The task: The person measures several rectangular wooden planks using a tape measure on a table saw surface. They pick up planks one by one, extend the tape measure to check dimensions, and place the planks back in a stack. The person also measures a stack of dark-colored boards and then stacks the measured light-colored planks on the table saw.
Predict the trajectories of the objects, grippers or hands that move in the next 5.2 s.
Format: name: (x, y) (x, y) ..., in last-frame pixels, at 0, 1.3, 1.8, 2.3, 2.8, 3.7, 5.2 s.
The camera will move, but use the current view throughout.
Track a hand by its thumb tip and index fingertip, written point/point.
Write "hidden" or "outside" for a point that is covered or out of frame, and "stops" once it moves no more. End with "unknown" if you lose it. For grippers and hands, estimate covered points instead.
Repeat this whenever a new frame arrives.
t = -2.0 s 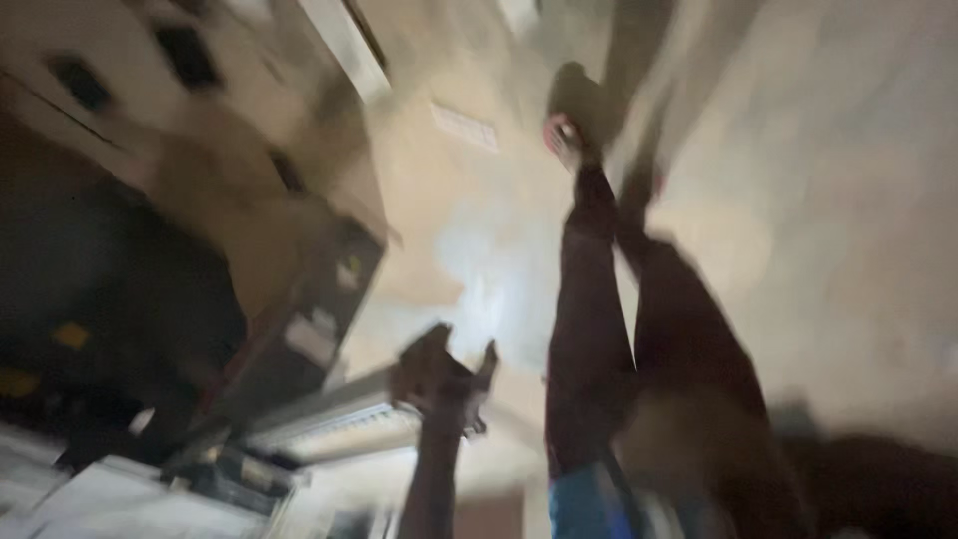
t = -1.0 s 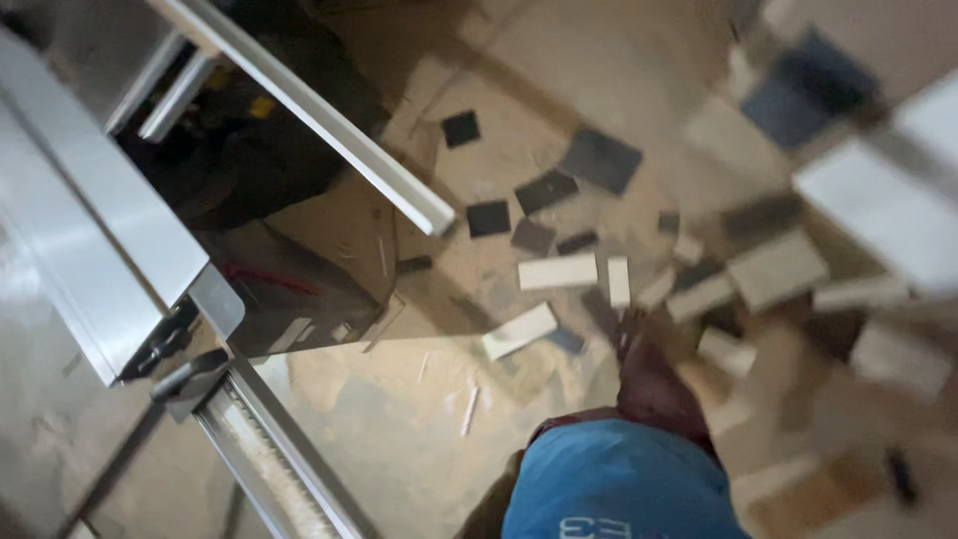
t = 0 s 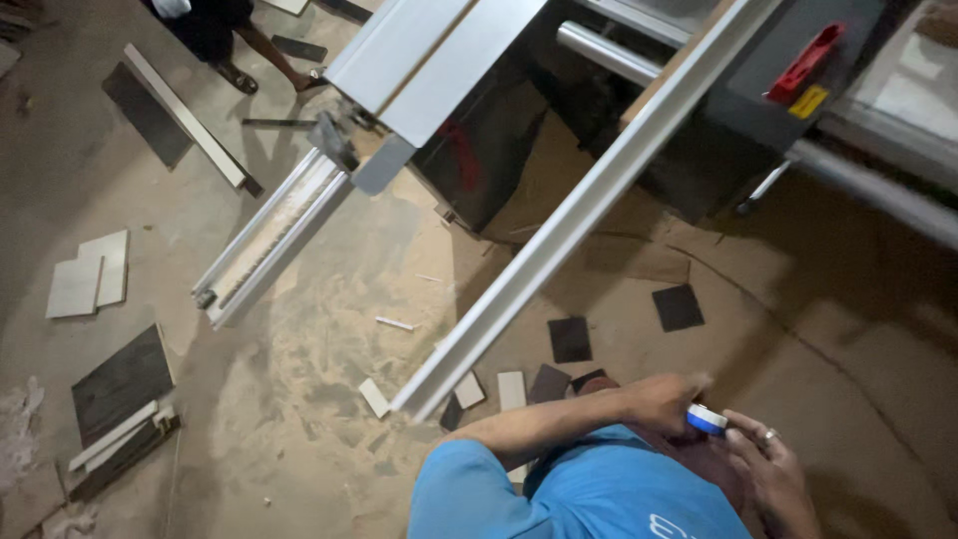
blue and white tape measure: (707, 421) (880, 178) (889, 165) (885, 173) (896, 142) (910, 161) (910, 141)
left hand: (701, 434)/(703, 404) (932, 141)/(906, 142) (908, 121)/(902, 136) (887, 139)/(883, 158) (884, 118)/(886, 136) (907, 131)/(897, 134) (900, 107)/(900, 116)
right hand: (729, 428)/(723, 415) (877, 191)/(885, 193) (911, 170)/(926, 174) (910, 172)/(930, 173) (936, 130)/(921, 134) (931, 165)/(914, 166) (943, 149)/(929, 159)

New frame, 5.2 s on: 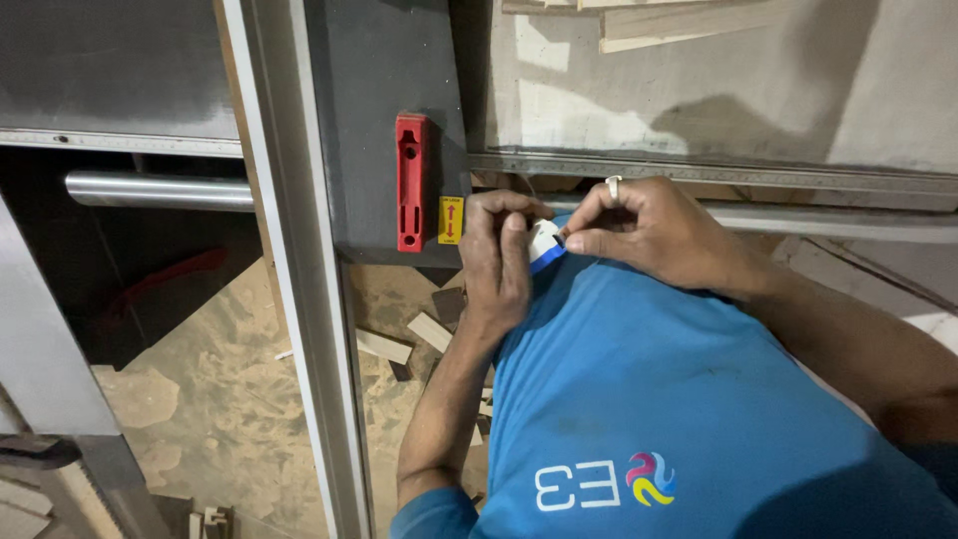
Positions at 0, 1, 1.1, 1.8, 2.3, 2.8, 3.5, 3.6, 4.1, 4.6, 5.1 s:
blue and white tape measure: (545, 246) (535, 40) (539, 30) (578, 85) (582, 204) (578, 207) (586, 195) (554, 183) (457, 181) (465, 187) (521, 121)
stack of light wooden planks: (644, 15) outside outside outside outside outside stops
left hand: (515, 211)/(523, 203) outside/(535, 2) outside (585, 48)/(591, 54) (596, 177)/(596, 185) (572, 176)/(582, 167) (575, 156)/(587, 154) (536, 147)/(551, 146) (447, 99)/(450, 101) (453, 162)/(452, 159) (539, 81)/(541, 65)
right hand: (576, 247)/(573, 236) outside outside outside (854, 79)/(807, 34) (796, 87)/(838, 40) outside outside unknown

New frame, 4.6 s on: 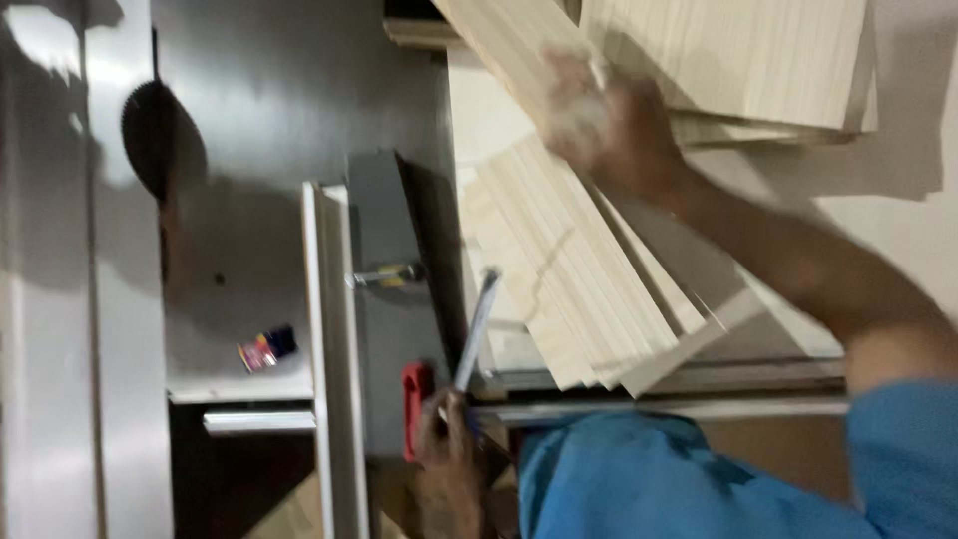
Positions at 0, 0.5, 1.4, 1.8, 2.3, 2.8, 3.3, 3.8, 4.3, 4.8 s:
blue and white tape measure: (464, 418) (471, 388) (474, 358) (473, 389) (452, 424) (455, 418) (513, 388) (567, 419) (555, 400) (528, 415)
stack of light wooden planks: (584, 269) (584, 269) (584, 269) (584, 269) (584, 269) (584, 269) (584, 269) (591, 285) (572, 283) (570, 292)
single light wooden plank: (521, 52) (606, 295) (595, 310) (586, 302) (622, 301) (834, 295) (842, 350) stops
left hand: (453, 402)/(454, 398) (479, 364)/(478, 356) (480, 335)/(479, 331) (482, 365)/(479, 355) (460, 401)/(455, 390) (465, 395)/(462, 384) (523, 369)/(519, 359) (569, 390)/(568, 380) (553, 372)/(557, 368) (521, 387)/(524, 377)
right hand: (550, 139)/(558, 87) (584, 392)/(594, 339) (586, 387)/(592, 342) (567, 362)/(597, 280) (627, 359)/(668, 279) (772, 375)/(829, 355) (724, 351)/(760, 327) (655, 364)/(688, 306) (626, 354)/(649, 303) (611, 354)/(639, 279)

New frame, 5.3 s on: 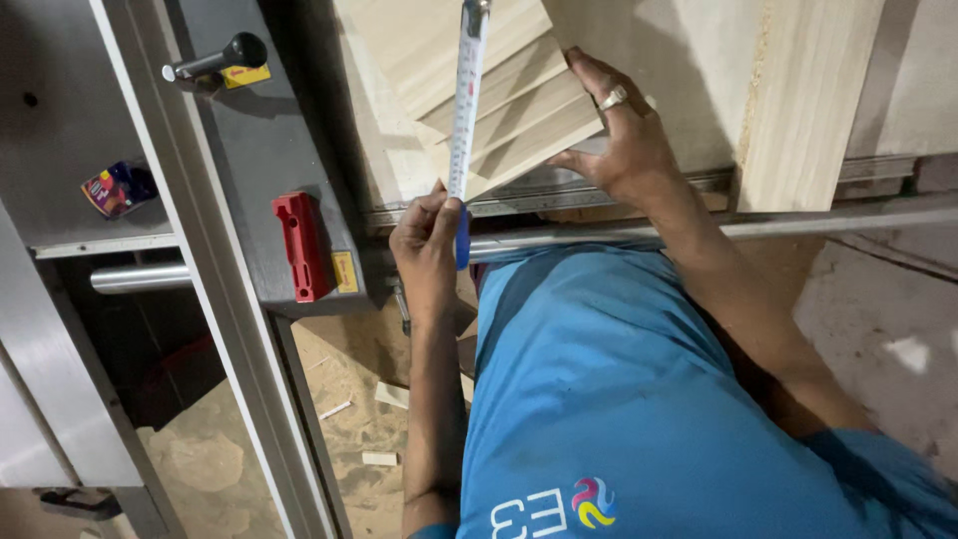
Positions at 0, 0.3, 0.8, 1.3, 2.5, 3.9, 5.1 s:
blue and white tape measure: (458, 235) (445, 212) (439, 184) (429, 176) (443, 207) (435, 197) (437, 193)
stack of light wooden planks: (472, 75) (472, 65) (469, 68) (471, 75) (486, 78) (479, 97) (479, 97)
left hand: (449, 202)/(456, 199) (436, 177)/(443, 176) (427, 151)/(433, 149) (414, 145)/(421, 143) (434, 172)/(438, 165) (439, 181)/(440, 177) (446, 178)/(444, 169)
right hand: (547, 167)/(579, 59) (530, 146)/(563, 24) (524, 92)/(551, 8) (523, 75)/(540, 31) (524, 123)/(575, 47) (585, 113)/(595, 93) (572, 124)/(592, 96)

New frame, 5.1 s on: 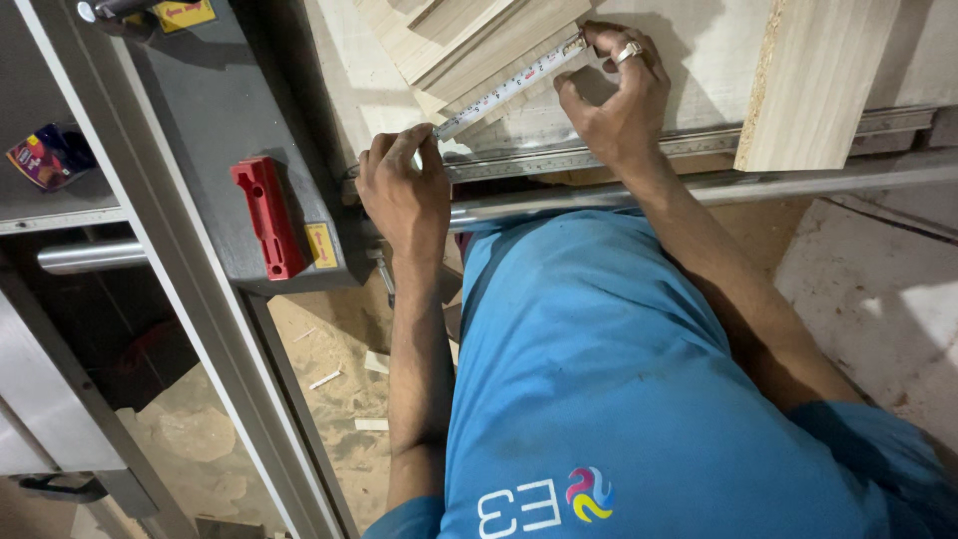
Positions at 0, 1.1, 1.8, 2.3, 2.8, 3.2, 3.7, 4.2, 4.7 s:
blue and white tape measure: (418, 156) (408, 140) (404, 123) (402, 120) (399, 120) (398, 120) (407, 134) (450, 169) (445, 189)
stack of light wooden planks: (472, 45) (472, 45) (472, 45) (472, 45) (472, 45) (472, 45) (469, 23) (467, 31) (475, 33)
left hand: (427, 139)/(424, 128) (417, 119)/(415, 110) (409, 104)/(408, 97) (406, 98)/(406, 95) (406, 101)/(405, 94) (404, 100)/(404, 92) (421, 116)/(422, 112) (460, 156)/(461, 151) (467, 179)/(466, 172)
right hand: (567, 77)/(590, 43) (560, 29)/(583, 35) (555, 41)/(582, 41) (556, 39)/(582, 38) (561, 37)/(577, 37) (567, 36)/(577, 34) (584, 47)/outside (591, 74)/(594, 24) (600, 67)/(600, 25)

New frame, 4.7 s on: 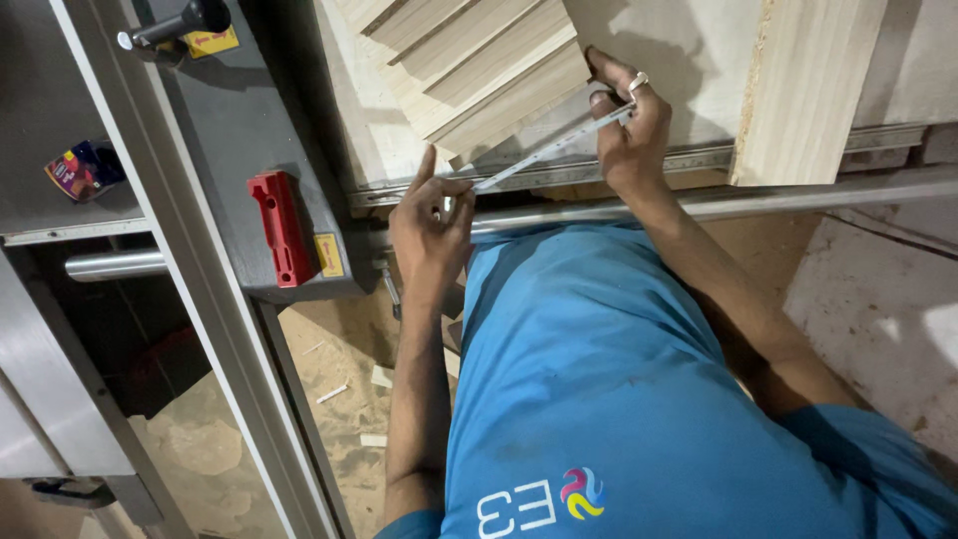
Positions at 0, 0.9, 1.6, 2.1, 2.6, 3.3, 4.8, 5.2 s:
blue and white tape measure: (448, 205) (456, 220) (464, 218) (461, 211) stops
stack of light wooden planks: (472, 63) (474, 69) (480, 82) (483, 79) (485, 80) (482, 73) (483, 50) (476, 53)
left hand: (468, 196)/(468, 189) (479, 214)/(483, 204) (486, 210)/(488, 200) (481, 209)/(485, 196) (486, 205)/(492, 194) (484, 207)/(488, 198) (485, 200)/(483, 187) (485, 207)/(485, 198)
right hand: (596, 91)/(595, 52) (559, 95)/(581, 71) (569, 80)/(584, 75) (560, 74)/(589, 62) (550, 97)/(589, 58) (545, 103)/(593, 53) stops

